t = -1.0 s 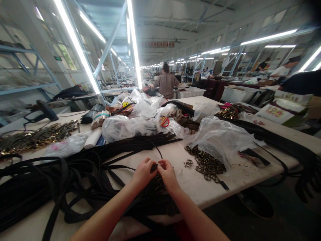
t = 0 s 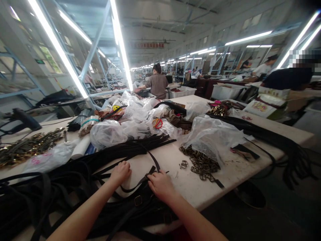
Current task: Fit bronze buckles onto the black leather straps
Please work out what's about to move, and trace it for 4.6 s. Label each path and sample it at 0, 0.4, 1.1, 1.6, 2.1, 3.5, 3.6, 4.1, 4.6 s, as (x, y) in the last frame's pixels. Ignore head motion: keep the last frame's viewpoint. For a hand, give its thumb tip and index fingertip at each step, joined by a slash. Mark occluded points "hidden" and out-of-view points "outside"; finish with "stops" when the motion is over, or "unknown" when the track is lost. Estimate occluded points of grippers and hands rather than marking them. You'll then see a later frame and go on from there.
black leather strap: (125, 189) (120, 194) (142, 176) (135, 183) (140, 179) (157, 188) (155, 188) (158, 184) (156, 178)
bronze buckle: (182, 166) (182, 166) (182, 166) (182, 166) (182, 165) (162, 187) (162, 186) (163, 180) (159, 177)
left hand: (127, 168)/(127, 167) (130, 173)/(131, 174) (137, 176)/(136, 177) (125, 181)/(127, 175) (139, 184)/(144, 182) (156, 187)/(156, 191) (155, 187)/(154, 191) (160, 187)/(163, 183) (153, 177)/(154, 177)
right hand: (150, 181)/(148, 179) (151, 182)/(149, 179) (147, 179)/(147, 175) (147, 183)/(148, 182) (185, 167)/(183, 168) (161, 188)/(164, 187) (161, 189)/(164, 187) (158, 185)/(161, 184) (156, 179)/(159, 180)

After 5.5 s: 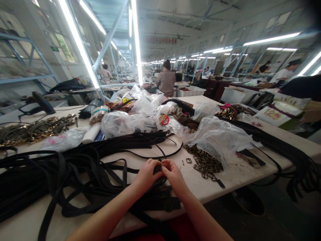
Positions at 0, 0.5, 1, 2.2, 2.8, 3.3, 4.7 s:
black leather strap: (158, 170) (161, 178) (156, 176) (157, 170) hidden hidden hidden
black leather strap: (158, 157) (158, 157) (158, 157) (150, 158) (160, 170) (166, 162) (160, 168)
bronze buckle: (189, 161) (189, 161) (189, 161) (189, 161) (189, 161) (189, 159) (172, 166)
left hand: (161, 172)/(161, 166) (139, 178)/(136, 177) (122, 167)/(120, 169) (142, 163)/(144, 163) (157, 180)/(161, 177) (164, 171)/(166, 168) (160, 160)/(170, 166)
right hand: (162, 167)/(163, 164) (177, 170)/(175, 167) (170, 173)/(167, 171) (172, 168)/(170, 168) (160, 180)/(157, 179) (189, 160)/(188, 158) (172, 165)/(174, 169)

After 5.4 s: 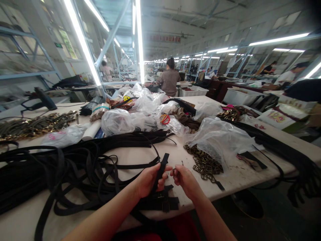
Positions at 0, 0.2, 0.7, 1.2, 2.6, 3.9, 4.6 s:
black leather strap: (161, 170) (162, 172) (161, 167) (170, 165) (162, 165) (175, 173) (173, 173)
bronze buckle: (174, 171) (174, 172) (171, 176) (176, 168) (168, 167) hidden hidden
left hand: (161, 164)/(170, 168) (163, 171)/(169, 166) (161, 166)/(166, 163) (168, 171)/(171, 165) (169, 171)/(167, 173) (159, 179)/(159, 181) (156, 178)/(159, 175)
right hand: (177, 165)/(176, 174) (176, 168)/(174, 174) (174, 170)/(171, 173) (180, 165)/(176, 162) (171, 170)/(171, 164) (197, 165)/(198, 172) (184, 175)/(183, 170)

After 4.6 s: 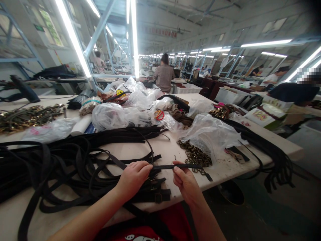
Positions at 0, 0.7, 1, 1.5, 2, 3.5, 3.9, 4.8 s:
black leather strap: (166, 167) (163, 169) (164, 168) (170, 168) (170, 168) (164, 173) (164, 175) (167, 173)
left hand: (149, 172)/(152, 168) (148, 175)/(151, 173) (149, 174)/(152, 174) (147, 174)/(149, 175) (145, 176)/(147, 175) (149, 175)/(146, 183) (155, 177)/(154, 184) (162, 180)/(162, 177)
right hand: (176, 168)/(176, 163) (168, 173)/(167, 164) (174, 167)/(172, 163) (192, 163)/(190, 161) (195, 165)/(192, 163) (174, 167)/(177, 175) (167, 170)/(170, 178) (170, 168)/(170, 175)

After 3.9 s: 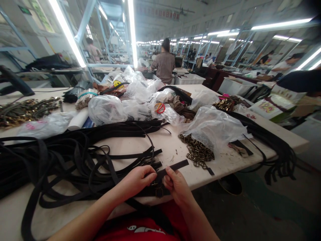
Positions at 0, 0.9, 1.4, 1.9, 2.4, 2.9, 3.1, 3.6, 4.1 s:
black leather strap: (165, 172) (168, 170) (167, 171) (170, 169) (170, 168) (172, 168) (171, 169) (173, 168) (174, 165)
left hand: (156, 175)/(154, 181) (162, 177)/(163, 174) (163, 175)/(162, 181) (158, 176)/(158, 179) (156, 174)/(156, 176) (157, 173)/(157, 176) (157, 174)/(158, 176) (167, 174)/(167, 176) (167, 172)/(165, 177)
right hand: (168, 166)/(171, 174) (171, 164)/(171, 171) (175, 163)/(175, 171) (183, 161)/(184, 169) (186, 160)/(186, 169) (193, 160)/(189, 169) (188, 161)/(186, 170) (184, 161)/(181, 166) (186, 161)/(179, 157)

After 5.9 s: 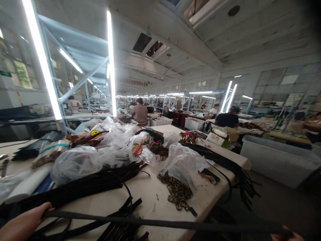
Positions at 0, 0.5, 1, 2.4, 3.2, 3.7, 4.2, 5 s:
black leather strap: (155, 223) (140, 210) (149, 217) (128, 234) outside outside hidden (131, 240)

